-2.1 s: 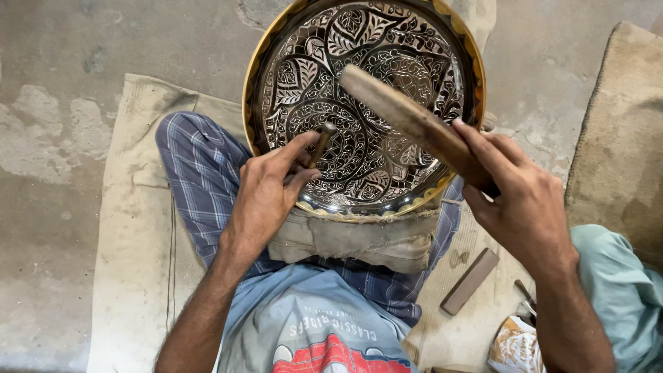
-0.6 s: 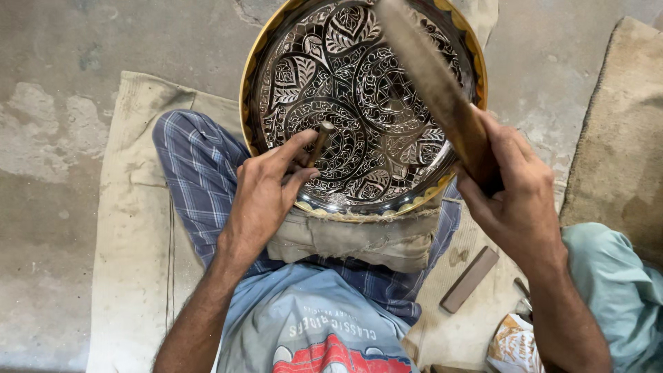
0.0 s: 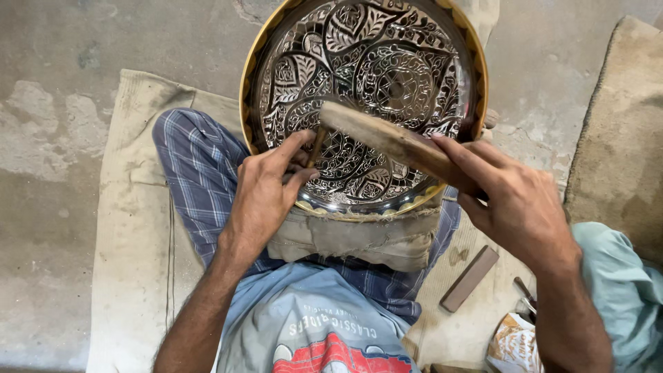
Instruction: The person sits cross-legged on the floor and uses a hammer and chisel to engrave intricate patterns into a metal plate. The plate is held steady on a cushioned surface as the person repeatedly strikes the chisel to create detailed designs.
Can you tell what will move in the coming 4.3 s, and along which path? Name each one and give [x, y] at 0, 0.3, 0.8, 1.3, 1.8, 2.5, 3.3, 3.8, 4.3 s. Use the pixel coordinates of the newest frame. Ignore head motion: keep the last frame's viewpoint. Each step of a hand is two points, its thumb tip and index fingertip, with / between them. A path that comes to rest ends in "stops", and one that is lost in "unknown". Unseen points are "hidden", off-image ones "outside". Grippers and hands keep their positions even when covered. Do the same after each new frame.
wooden mallet stick: [425, 155] [427, 156] [425, 150] [429, 153] [434, 123] [425, 156] [437, 123] [426, 155] [425, 157]
right hand: [457, 199]/[439, 138] [459, 199]/[441, 139] [457, 189]/[441, 131] [459, 190]/[439, 132] [469, 176]/[464, 114] [457, 199]/[435, 138] [461, 175]/[465, 108] [461, 196]/[444, 138] [455, 196]/[436, 139]

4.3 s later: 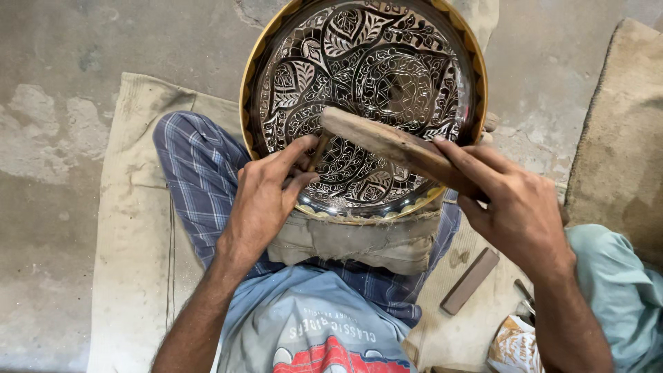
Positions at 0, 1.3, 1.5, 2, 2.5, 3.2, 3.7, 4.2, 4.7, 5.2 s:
wooden mallet stick: [427, 159] [429, 148] [452, 119] [441, 132] [434, 140] [417, 169] [586, 219] [501, 159] [509, 177] [518, 132]
small metal chisel: [318, 152] [320, 150] [320, 151] [321, 150] [323, 150] [322, 150] [325, 139] [357, 156] stops
left hand: [315, 177]/[315, 137] [318, 177]/[315, 136] [315, 177]/[317, 137] [316, 177]/[316, 136] [314, 176]/[319, 136] [318, 171]/[319, 133] [327, 166]/[324, 124] [349, 184]/[359, 140] [352, 181]/[363, 143] [356, 177]/[360, 136]
right hand: [456, 197]/[438, 140] [452, 194]/[443, 151] [468, 179]/[483, 121] [459, 188]/[470, 121] [453, 200]/[463, 130] [448, 216]/[441, 156] [463, 233]/[494, 214] [461, 224]/[467, 202] [462, 224]/[486, 211] [477, 199]/[507, 174]

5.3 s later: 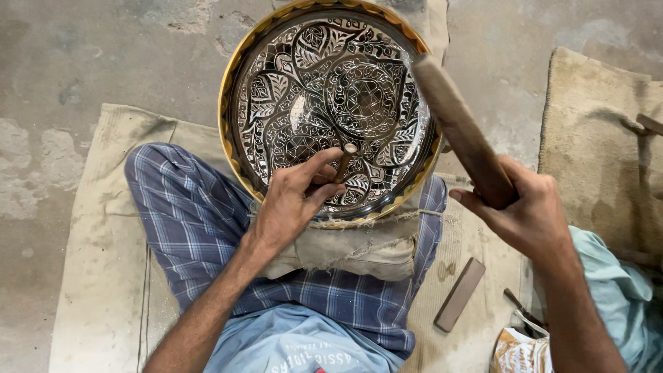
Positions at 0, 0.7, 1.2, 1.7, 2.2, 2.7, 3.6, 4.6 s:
wooden mallet stick: [469, 140] [447, 132] [449, 127] [449, 128] [443, 139] [439, 156] [454, 133] [450, 140]
right hand: [457, 199]/[478, 174] [473, 180]/[483, 155] [477, 180]/[487, 151] [464, 182]/[478, 159] [471, 191]/[478, 168] [479, 197]/[480, 178] [469, 179]/[485, 154] [471, 185]/[483, 159]

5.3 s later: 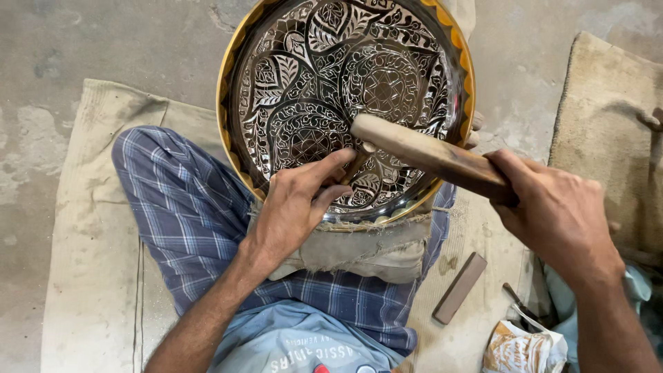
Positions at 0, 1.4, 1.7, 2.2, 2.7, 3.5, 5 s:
wooden mallet stick: [451, 164] [504, 125] [453, 168] [454, 168] [455, 169] [456, 168] [497, 143]
right hand: [498, 204]/[500, 172] [497, 184]/[516, 137] [494, 204]/[475, 157] [496, 208]/[479, 158] [495, 205]/[479, 155] [499, 202]/[483, 154] [491, 196]/[511, 143]

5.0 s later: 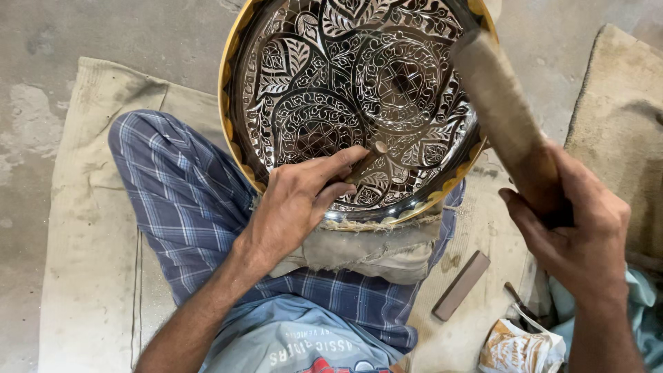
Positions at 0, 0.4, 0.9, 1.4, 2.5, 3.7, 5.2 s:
wooden mallet stick: [518, 140] [466, 169] [501, 153] [526, 132] [536, 130] [511, 156] [480, 173]
right hand: [505, 197]/[534, 141] [504, 216]/[492, 161] [501, 208]/[521, 156] [506, 193]/[546, 140] [505, 199]/[549, 145] [502, 211]/[540, 158] [502, 218]/[509, 161]

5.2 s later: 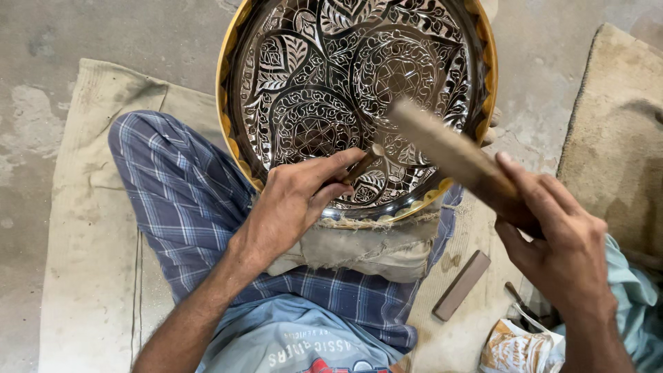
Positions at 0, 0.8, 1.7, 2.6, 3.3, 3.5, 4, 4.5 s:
wooden mallet stick: [479, 174] [468, 187] [485, 166] [597, 235] [497, 150] [491, 152] [490, 145] [492, 140]
left hand: [348, 192]/[362, 151] [347, 191]/[364, 154] [349, 186]/[359, 146] [354, 186]/[356, 143] [353, 182]/[354, 140] stops
right hand: [502, 219]/[508, 161] [504, 227]/[497, 175] [511, 212]/[516, 145] [505, 238]/[557, 219] [512, 191]/[538, 148] [511, 198]/[516, 139] [521, 201]/[523, 139] [517, 195]/[521, 134]

